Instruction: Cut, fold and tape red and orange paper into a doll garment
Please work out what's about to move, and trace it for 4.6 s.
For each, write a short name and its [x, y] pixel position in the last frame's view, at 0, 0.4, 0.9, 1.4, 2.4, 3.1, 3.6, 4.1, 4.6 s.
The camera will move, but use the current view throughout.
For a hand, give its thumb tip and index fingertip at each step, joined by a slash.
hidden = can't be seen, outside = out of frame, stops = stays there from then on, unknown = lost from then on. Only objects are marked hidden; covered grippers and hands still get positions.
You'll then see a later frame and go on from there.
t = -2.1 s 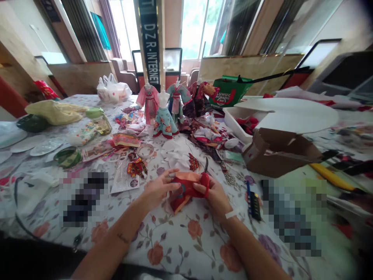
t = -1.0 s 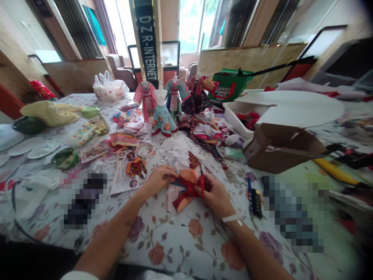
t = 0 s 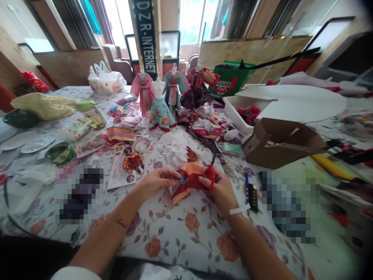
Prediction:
red-handled scissors: [211, 171] [206, 174] [207, 175] [211, 174] [196, 203] [196, 204] stops
left hand: [177, 183]/[180, 176] [168, 172]/[174, 168] [168, 171]/[173, 168] [173, 179]/[174, 170] [173, 181]/[176, 169] [175, 184]/[178, 172] stops
right hand: [198, 176]/[203, 173] [194, 181]/[199, 176] [197, 183]/[201, 178] [199, 180]/[204, 174] [184, 199]/[192, 212] [183, 204]/[191, 212] [183, 203]/[194, 214] stops

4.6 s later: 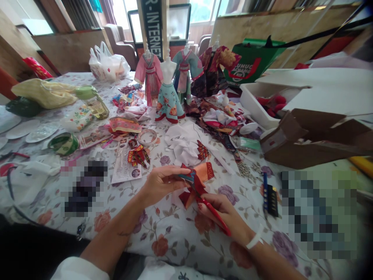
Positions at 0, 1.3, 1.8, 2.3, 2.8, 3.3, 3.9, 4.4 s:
left hand: [187, 187]/[190, 171] [187, 190]/[191, 174] [188, 191]/[192, 176] [189, 192]/[193, 177] [188, 193]/[193, 177] [190, 193]/[194, 178] [190, 196]/[196, 179] [182, 178]/[183, 161]

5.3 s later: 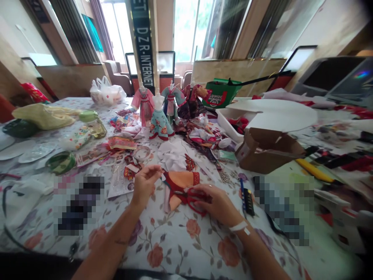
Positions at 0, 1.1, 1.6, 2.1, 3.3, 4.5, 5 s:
red and orange paper doll garment: [179, 186] [177, 183] [177, 183] [175, 197] [168, 204] [168, 193] [168, 193]
red-handled scissors: [194, 200] [189, 198] [191, 198] [208, 207] [206, 179] stops
white charging cable: hidden hidden hidden hidden hidden outside [279, 275]
left hand: [162, 171]/[160, 167] [174, 186]/[178, 183] [173, 185]/[170, 188] [164, 205]/[162, 206] [187, 184]/[188, 182] [142, 222]/[148, 215] outside/[271, 273]
right hand: [197, 198]/[194, 190] [274, 131]/[275, 131] [196, 197]/[196, 196] [206, 204]/[203, 201] [203, 178]/[206, 178] [267, 217]/[268, 220] [277, 238]/[282, 246]

